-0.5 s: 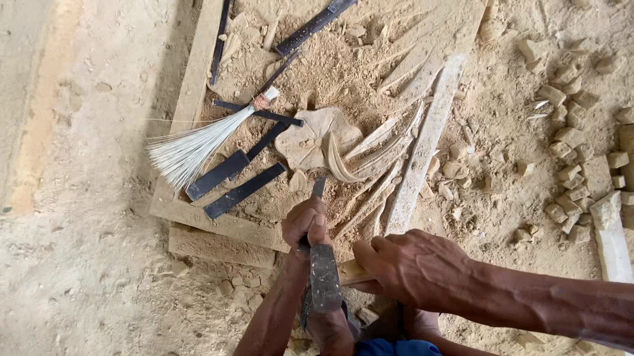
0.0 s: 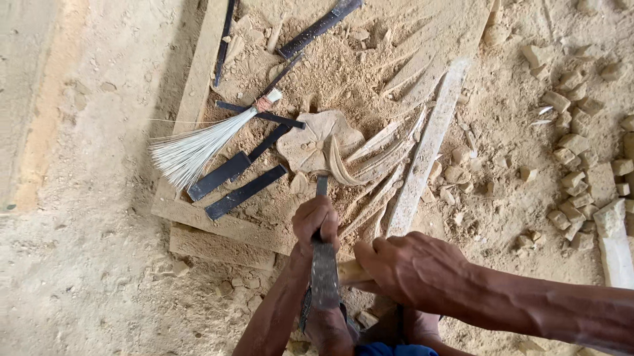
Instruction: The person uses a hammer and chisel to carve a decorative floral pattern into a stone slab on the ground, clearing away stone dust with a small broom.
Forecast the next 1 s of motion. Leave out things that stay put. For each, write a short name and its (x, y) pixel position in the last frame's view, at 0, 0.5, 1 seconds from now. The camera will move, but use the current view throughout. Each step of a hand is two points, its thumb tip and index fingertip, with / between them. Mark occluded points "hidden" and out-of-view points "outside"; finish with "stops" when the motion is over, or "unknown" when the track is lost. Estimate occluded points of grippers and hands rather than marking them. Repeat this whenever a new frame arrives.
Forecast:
metal-headed hammer with wooden handle: (329, 274) (324, 265) (324, 257)
left hand: (333, 228)/(336, 223) (326, 222)/(329, 222) (327, 205)/(330, 208)
right hand: (356, 286)/(374, 268) (360, 277)/(373, 263) (362, 261)/(373, 256)

